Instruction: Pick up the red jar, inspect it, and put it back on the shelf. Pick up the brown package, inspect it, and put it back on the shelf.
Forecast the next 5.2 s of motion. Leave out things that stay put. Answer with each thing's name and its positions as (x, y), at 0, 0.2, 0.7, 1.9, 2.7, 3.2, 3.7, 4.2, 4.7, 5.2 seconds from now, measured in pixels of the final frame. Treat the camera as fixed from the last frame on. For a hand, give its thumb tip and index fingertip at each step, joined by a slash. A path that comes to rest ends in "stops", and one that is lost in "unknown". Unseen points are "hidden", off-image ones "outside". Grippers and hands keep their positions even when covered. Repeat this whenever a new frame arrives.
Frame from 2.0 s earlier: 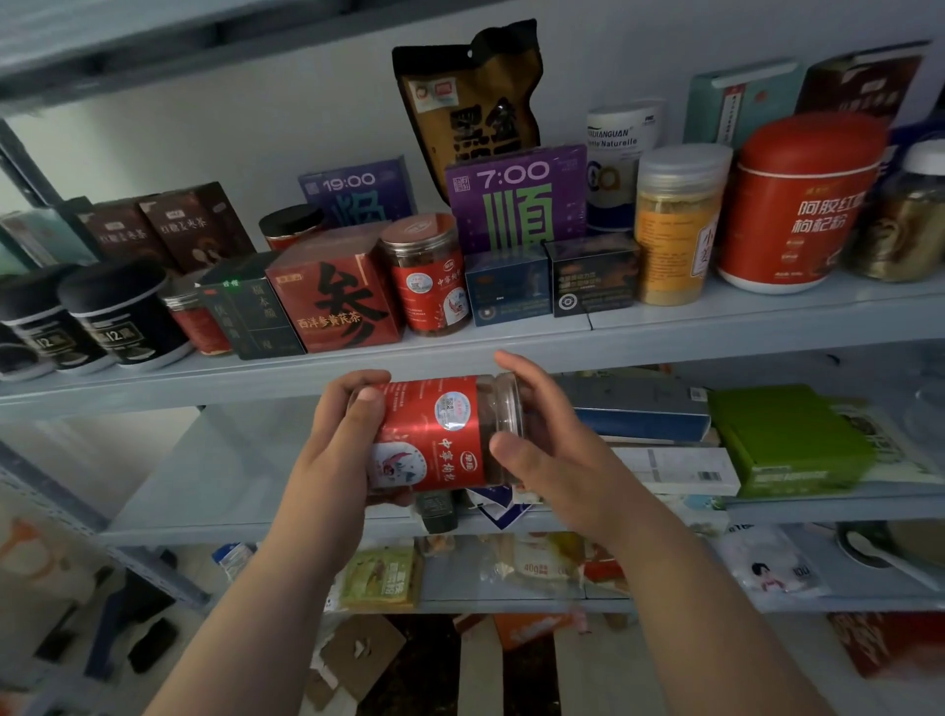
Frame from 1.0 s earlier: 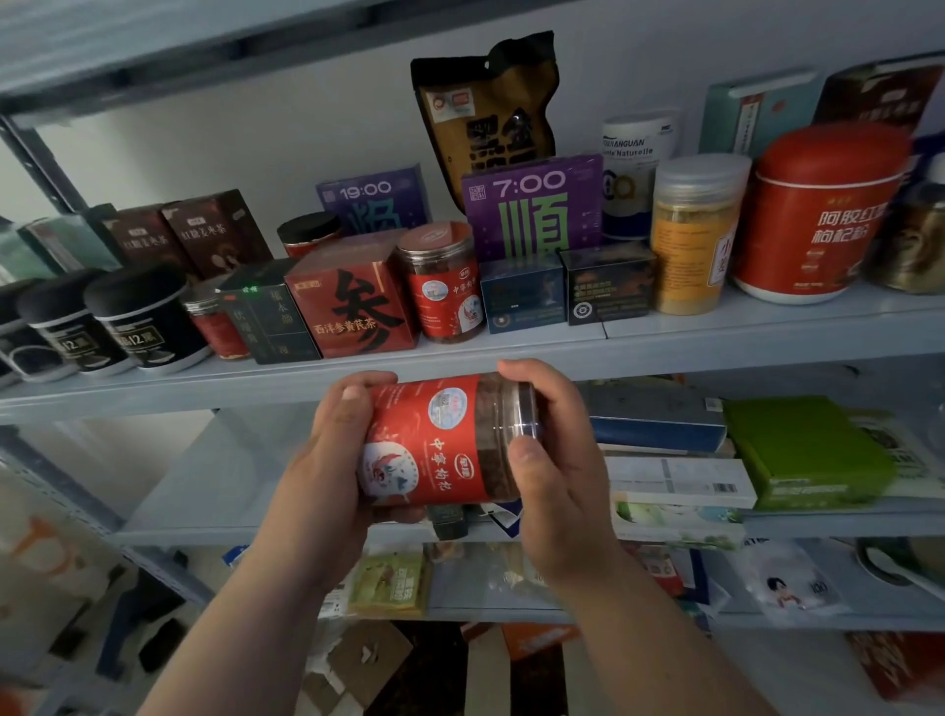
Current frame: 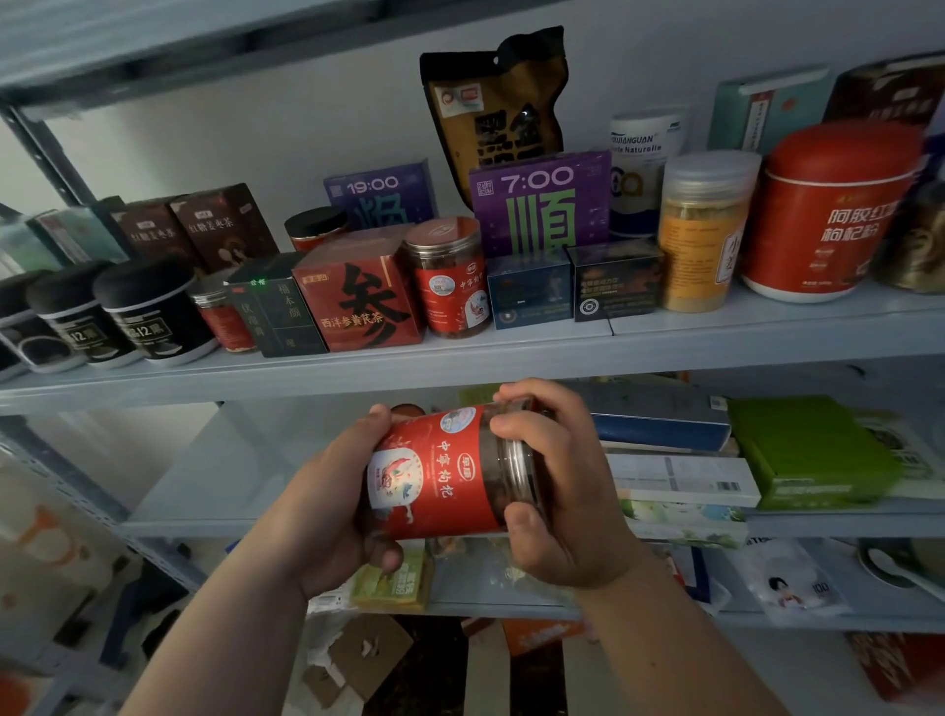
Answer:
small red-labelled jar: (446, 472) (441, 463) (421, 438) (332, 160) (368, 228) (378, 225) stops
red jar lid: (524, 465) (517, 450) (494, 420) (360, 150) (370, 216) stops
brown and black snack pouch: (498, 126) (498, 126) (498, 126) (498, 126) (498, 126) (491, 139) (489, 122) (486, 105) (501, 149) (415, 156)
left hand: (391, 407)/(430, 432) (384, 403)/(417, 421) (349, 398)/(373, 390) (289, 235)/(263, 163) (306, 237)/(341, 223) (422, 72)/(429, 39) unknown
right hand: (513, 474)/(496, 409) (497, 443)/(486, 391) (483, 410)/(477, 345) (358, 193)/(323, 122) (376, 212)/(360, 203) (480, 154)/(470, 140) (543, 147)/(530, 130) (574, 132)/(560, 107) (548, 150)/(561, 35) (415, 267)/(438, 154)

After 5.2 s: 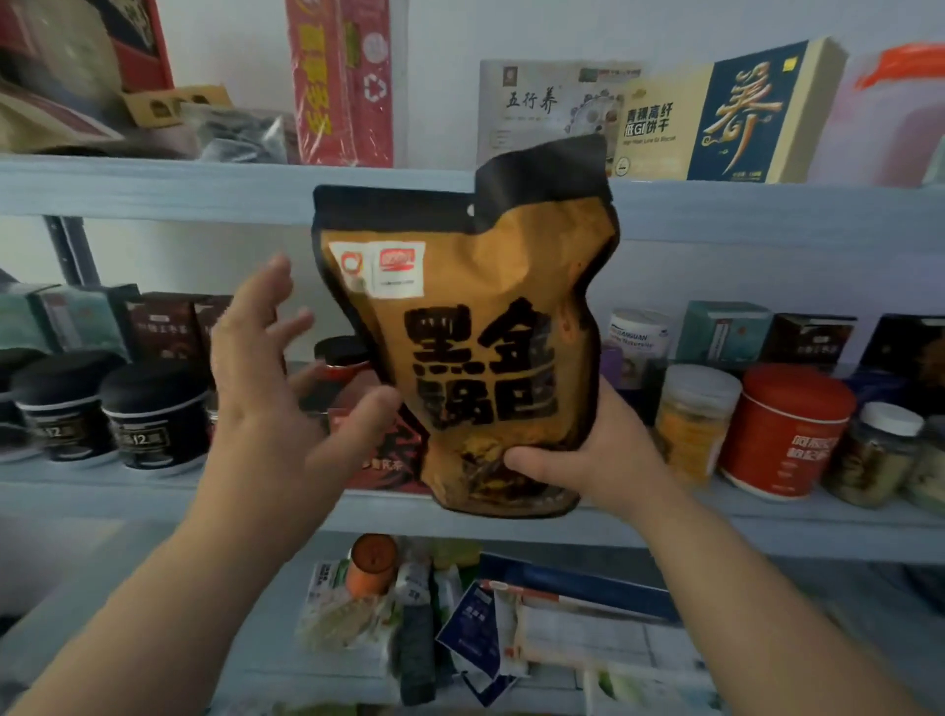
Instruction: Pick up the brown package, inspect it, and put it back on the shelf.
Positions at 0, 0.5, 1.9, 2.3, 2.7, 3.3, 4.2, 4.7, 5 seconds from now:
brown and black snack pouch: (475, 337) (457, 477) (411, 528) (419, 519) (503, 588) (557, 523) (749, 441) (598, 313) (532, 297)
left hand: (397, 398)/(304, 268) (353, 591)/(346, 495) outside/(374, 622) (383, 679)/(355, 573) (481, 690)/(479, 616) (670, 702)/(570, 607) (629, 480)/(595, 348) (549, 411)/(520, 329) (528, 403)/(505, 330)
right hand: (498, 463)/(527, 368) (520, 517)/(456, 502) (390, 702)/(421, 595) (439, 708)/(453, 585) outside/(526, 590) (724, 649)/(753, 457) (896, 523)/(885, 384) (647, 360)/(651, 285) (580, 339)/(565, 266)

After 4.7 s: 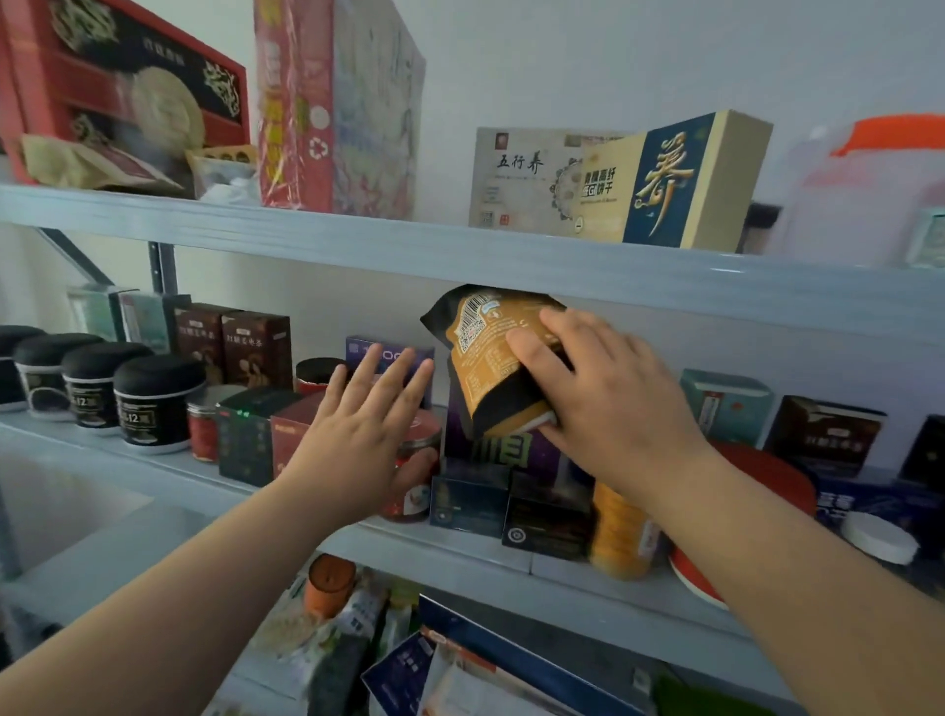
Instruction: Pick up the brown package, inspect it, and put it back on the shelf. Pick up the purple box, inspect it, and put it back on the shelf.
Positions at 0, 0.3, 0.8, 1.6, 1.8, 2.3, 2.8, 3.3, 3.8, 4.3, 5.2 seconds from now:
brown and black snack pouch: (499, 359) (471, 339) (486, 358) (483, 356) (482, 355) (489, 362) stops
purple 7:00 box: (509, 446) (509, 446) (509, 446) (509, 446) (509, 446) (505, 432) (544, 359) (504, 470) (410, 615) (370, 640) (290, 669)
left hand: (433, 447)/(424, 365) (422, 437)/(424, 366) (414, 386)/(434, 339) (440, 368)/(451, 326) (464, 378)/(476, 336) (490, 411)/(498, 385) (500, 355)/(504, 303) (431, 484)/(432, 433) (331, 619)/(340, 572) (308, 661)/(329, 611) (160, 671)/(213, 620)
right hand: (532, 411)/(527, 335) (506, 385)/(492, 312) (488, 376)/(486, 312) (470, 354)/(484, 300) (481, 353)/(487, 300) (542, 375)/(536, 331) (557, 394)/(581, 331) (556, 479)/(565, 433) (464, 565)/(457, 570) (437, 629)/(395, 628) (378, 661)/(375, 651)

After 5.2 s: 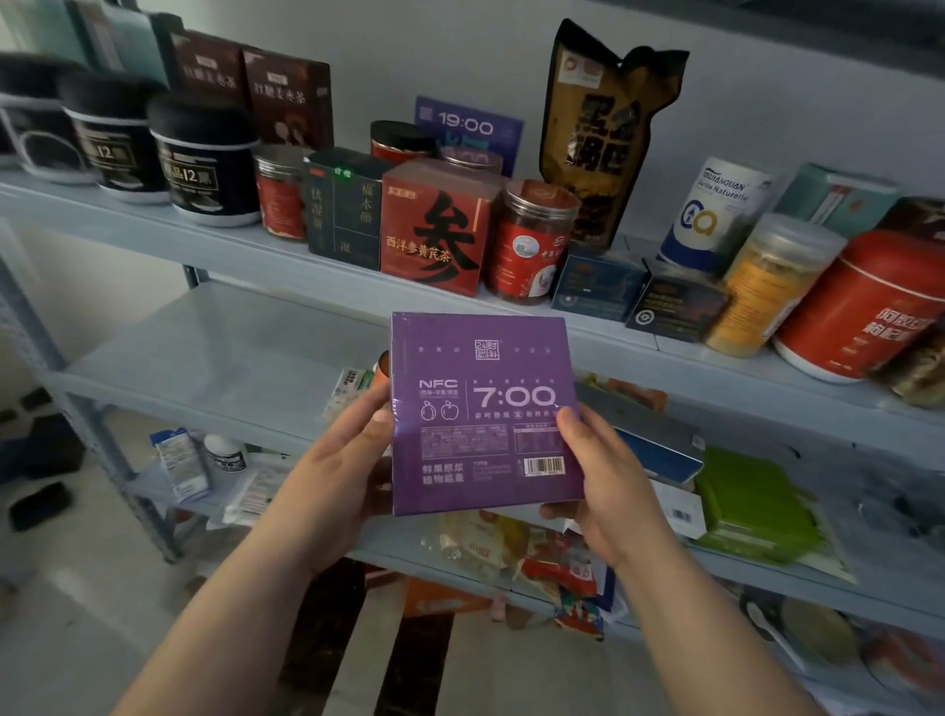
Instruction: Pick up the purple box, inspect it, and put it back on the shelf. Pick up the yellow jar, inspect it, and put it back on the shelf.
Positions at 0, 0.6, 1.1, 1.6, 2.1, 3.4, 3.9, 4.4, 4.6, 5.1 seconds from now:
purple 7:00 box: (483, 413) (492, 444) (508, 466) (494, 448) (460, 441) (482, 403) (581, 316) (682, 142) (649, 152) (610, 209)
left hand: (395, 404)/(415, 368) (436, 413)/(432, 409) (440, 446)/(456, 450) (434, 491)/(435, 433) (409, 451)/(406, 411) (430, 424)/(447, 434) (528, 350)/(522, 278) (581, 274)/(582, 178) (586, 278)/(597, 181) (583, 291)/(586, 213)
right hand: (563, 408)/(544, 404) (557, 452)/(529, 467) (576, 462)/(556, 461) (553, 496)/(563, 428) (526, 444)/(523, 404) (542, 411)/(556, 354) (611, 322)/(614, 229) (700, 174)/(746, 100) (666, 163)/(696, 102) (621, 209)/(633, 143)

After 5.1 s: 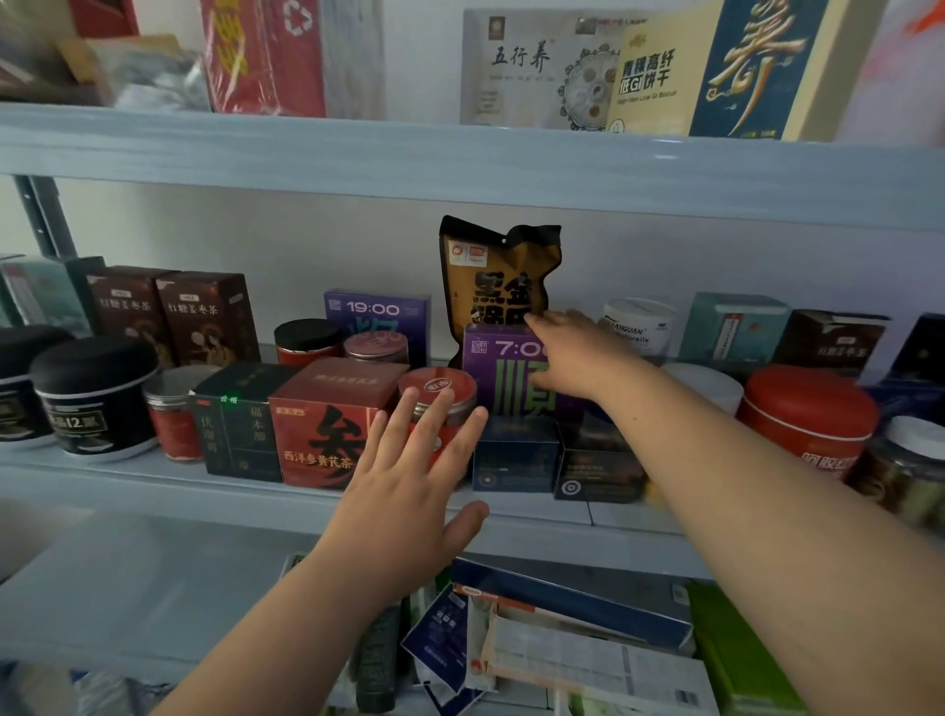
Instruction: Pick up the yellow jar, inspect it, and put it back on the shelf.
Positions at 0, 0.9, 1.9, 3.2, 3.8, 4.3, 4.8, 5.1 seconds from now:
yellow powder jar: (687, 421) (687, 421) (738, 522) (485, 637) (477, 661) (546, 652) (491, 713) outside
translucent plastic lid: (703, 387) (703, 387) (730, 429) (459, 542) (468, 585) (605, 580) (595, 708) outside
left hand: (482, 499)/(473, 410) (716, 446)/(675, 368) (782, 472)/(681, 441) (446, 636)/(495, 607) (441, 640)/(513, 649) (465, 682)/(496, 671) outside/(428, 680) (404, 683)/(435, 686)
right hand: (525, 376)/(525, 312) (721, 440)/(732, 343) (814, 585)/(744, 487) outside/(548, 637) (559, 697)/(517, 644) outside/(529, 634) (601, 641)/(551, 670) outside/(529, 662)

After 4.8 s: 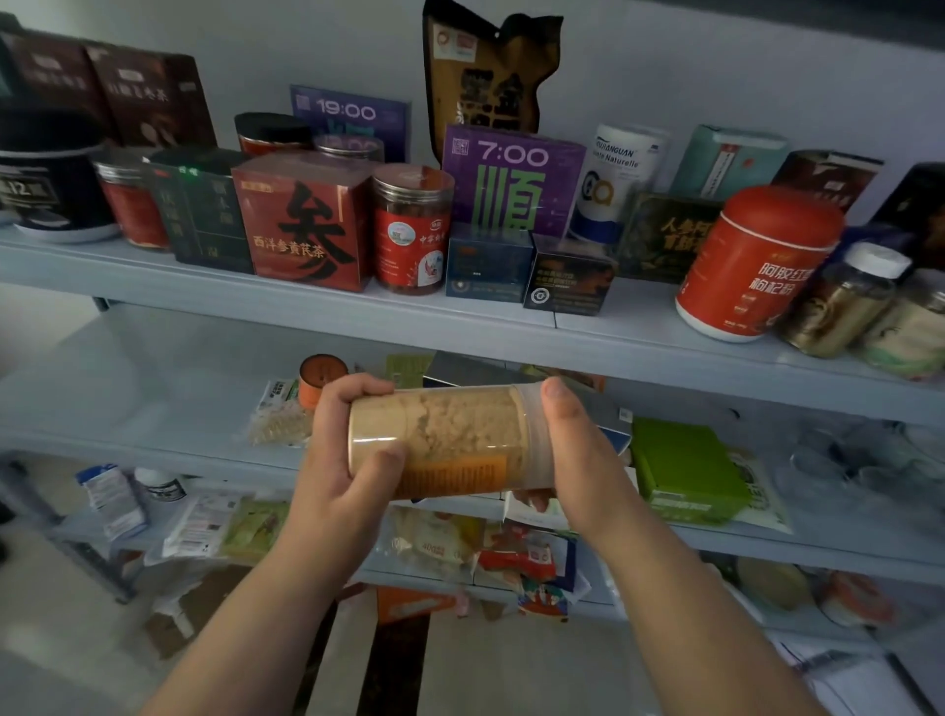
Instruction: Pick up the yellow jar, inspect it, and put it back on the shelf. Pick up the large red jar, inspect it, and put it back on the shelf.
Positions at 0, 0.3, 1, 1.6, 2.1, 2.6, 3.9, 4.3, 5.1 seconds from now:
yellow powder jar: (449, 440) (445, 453) (457, 449) (424, 447) (448, 452) (446, 451) (560, 429) (695, 297) (666, 245)
translucent plastic lid: (537, 435) (516, 435) (533, 423) (580, 426) (532, 432) (526, 441) (630, 386) (730, 265) (676, 194)
left hand: (395, 453)/(393, 395) (374, 416)/(401, 421) (385, 424)/(420, 418) (374, 432)/(424, 429) (357, 409)/(401, 400) (361, 404)/(397, 396) (480, 408)/(506, 412) (594, 349)/(570, 270) (631, 330)/(626, 248)
right hand: (549, 376)/(503, 414) (505, 451)/(484, 386) (500, 436)/(498, 364) (611, 373)/(561, 334) (523, 425)/(506, 366) (497, 463)/(502, 358) (602, 402)/(604, 325) (675, 300)/(712, 221) (643, 229)/(656, 163)

